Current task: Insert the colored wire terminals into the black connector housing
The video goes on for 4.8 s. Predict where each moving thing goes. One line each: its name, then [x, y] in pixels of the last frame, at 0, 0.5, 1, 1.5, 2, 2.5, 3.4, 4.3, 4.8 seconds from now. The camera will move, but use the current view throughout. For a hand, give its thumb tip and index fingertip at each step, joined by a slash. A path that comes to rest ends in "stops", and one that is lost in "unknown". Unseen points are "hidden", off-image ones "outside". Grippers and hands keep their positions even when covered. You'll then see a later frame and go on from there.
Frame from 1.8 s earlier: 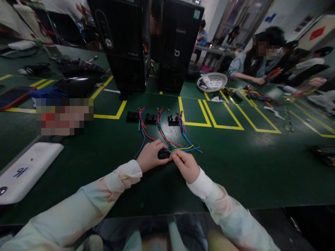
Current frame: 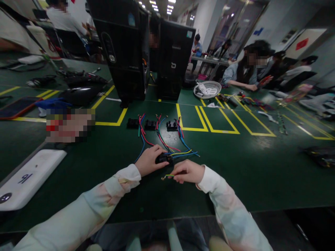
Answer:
yellow wire with metal terminal: [173, 174] [172, 176] [168, 176] [169, 182] stops
blue wire with metal terminal: [185, 155] [185, 155] [185, 155] [182, 156] [179, 157] [176, 158] [187, 160] stops
right hand: [174, 179]/[168, 179] [176, 168]/[170, 167] [171, 180]/[170, 175] [173, 164]/[169, 165] [177, 158]/[177, 157] [175, 159]/[176, 160] [175, 160]/[176, 163] [176, 160]/[173, 160] [178, 161]/[174, 161]

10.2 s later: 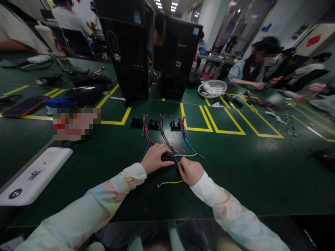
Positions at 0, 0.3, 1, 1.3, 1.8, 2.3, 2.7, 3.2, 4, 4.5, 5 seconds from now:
blue wire with metal terminal: [188, 167] [189, 167] [187, 169] [170, 179] [173, 172] stops
right hand: [180, 163]/[181, 166] [180, 162]/[181, 164] [178, 167]/[177, 167] [170, 179]/[171, 178] [182, 161]/[180, 160] [181, 157]/[181, 157] [180, 158]/[179, 158] [180, 157]/[180, 159] [180, 158]/[180, 160] [181, 156]/[182, 161] [180, 158]/[180, 158]

